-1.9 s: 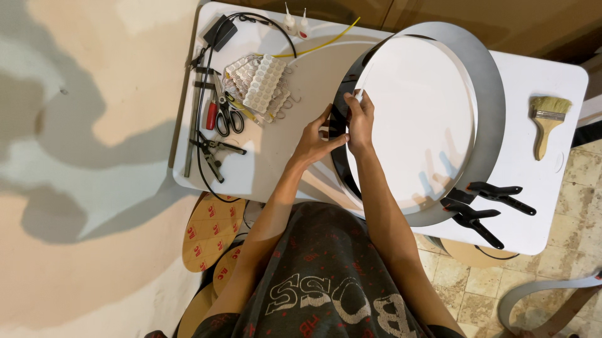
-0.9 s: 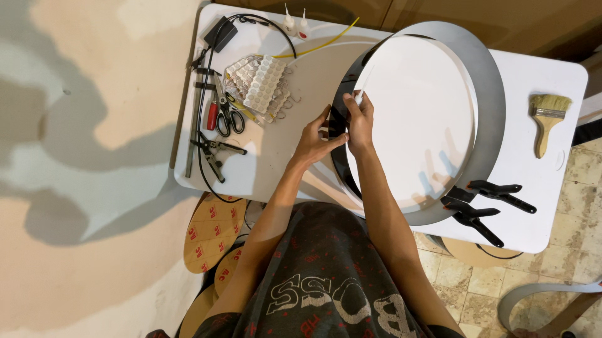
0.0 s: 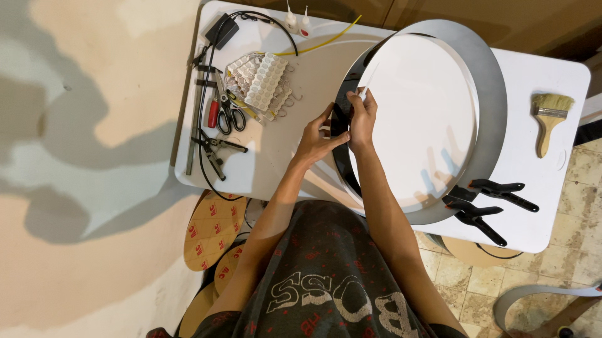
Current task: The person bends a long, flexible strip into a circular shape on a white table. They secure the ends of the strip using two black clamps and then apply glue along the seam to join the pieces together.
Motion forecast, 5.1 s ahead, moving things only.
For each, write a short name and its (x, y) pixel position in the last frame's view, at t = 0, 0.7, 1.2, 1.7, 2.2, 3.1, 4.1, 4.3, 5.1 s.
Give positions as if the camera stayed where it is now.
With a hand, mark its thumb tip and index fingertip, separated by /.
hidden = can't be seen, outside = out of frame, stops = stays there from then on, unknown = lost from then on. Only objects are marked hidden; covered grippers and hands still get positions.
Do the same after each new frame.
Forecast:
small white glue bottle with thin nozzle: (362, 96) (360, 97) (360, 112) (358, 109) (358, 109) (364, 118) (358, 118) stops
right hand: (348, 93)/(352, 100) (352, 91)/(359, 92) (349, 107)/(348, 114) (348, 107)/(347, 113) (348, 107)/(346, 114) (353, 118)/(350, 117) (350, 116)/(343, 113) stops

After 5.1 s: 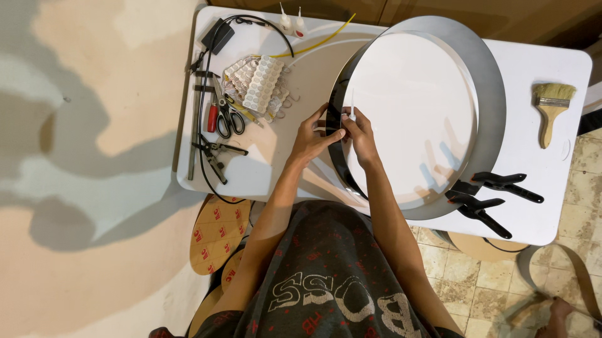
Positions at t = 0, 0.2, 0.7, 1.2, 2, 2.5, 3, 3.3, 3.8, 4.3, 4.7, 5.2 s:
small white glue bottle with thin nozzle: (353, 116) (354, 117) (352, 116) (362, 118) (372, 130) (369, 122) (374, 112) (356, 105) stops
right hand: (346, 116)/(338, 113) (346, 116)/(339, 113) (345, 115)/(338, 111) (356, 126)/(354, 116) (368, 132)/(369, 125) (373, 121)/(369, 117) (363, 113)/(367, 106) (341, 98)/(341, 108) stops

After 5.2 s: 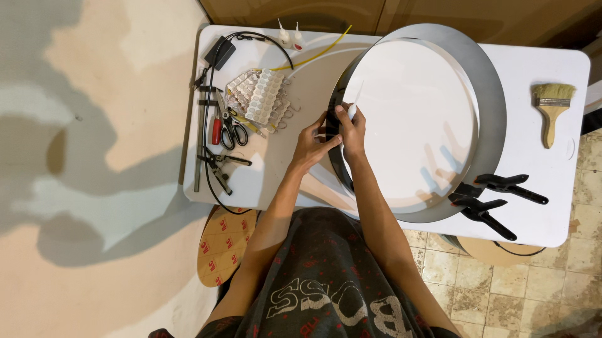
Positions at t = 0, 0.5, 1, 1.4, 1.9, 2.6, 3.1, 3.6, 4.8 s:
small white glue bottle with thin nozzle: (352, 111) (350, 112) (350, 112) (364, 127) (367, 129) (361, 120) (358, 119) (359, 117) (384, 129)
left hand: (342, 136)/(326, 112) (341, 135)/(324, 111) (340, 136)/(324, 112) (334, 135)/(319, 114) (330, 134)/(319, 119) (331, 137)/(323, 122) (329, 137)/(322, 124) (336, 136)/(329, 122) (330, 138)/(320, 122)
right hand: (336, 106)/(339, 116) (335, 106)/(337, 115) (339, 106)/(339, 114) (363, 125)/(356, 122) (371, 132)/(365, 123) (365, 120)/(357, 116) (360, 117)/(354, 115) (359, 119)/(354, 115) (382, 133)/(382, 121)

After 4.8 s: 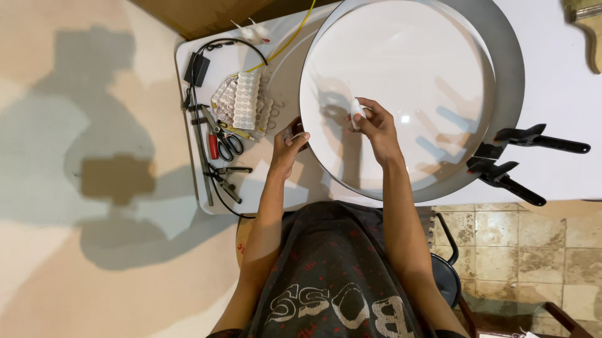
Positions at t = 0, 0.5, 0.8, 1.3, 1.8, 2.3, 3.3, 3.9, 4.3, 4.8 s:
small white glue bottle with thin nozzle: (357, 113) (323, 108) (327, 99) (323, 97) (323, 94) (326, 93) (327, 95) (327, 92) (332, 119) (319, 90)
right hand: (355, 118)/(353, 104) (312, 112)/(312, 107) (307, 105)/(318, 107) (300, 111)/(315, 106) (298, 111)/(315, 101) (299, 115)/(319, 100) (299, 115)/(320, 100) (299, 112)/(321, 97) (310, 143)/(323, 123) (299, 110)/(317, 95)

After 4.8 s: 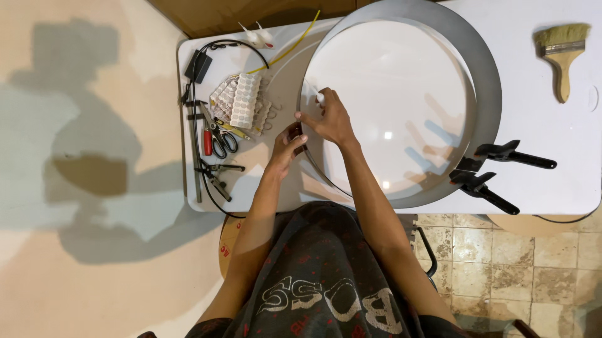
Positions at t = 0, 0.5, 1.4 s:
small white glue bottle with thin nozzle: (320, 98) (329, 145) (320, 126)
right hand: (300, 115)/(317, 103) (313, 171)/(320, 151) (309, 140)/(311, 133)

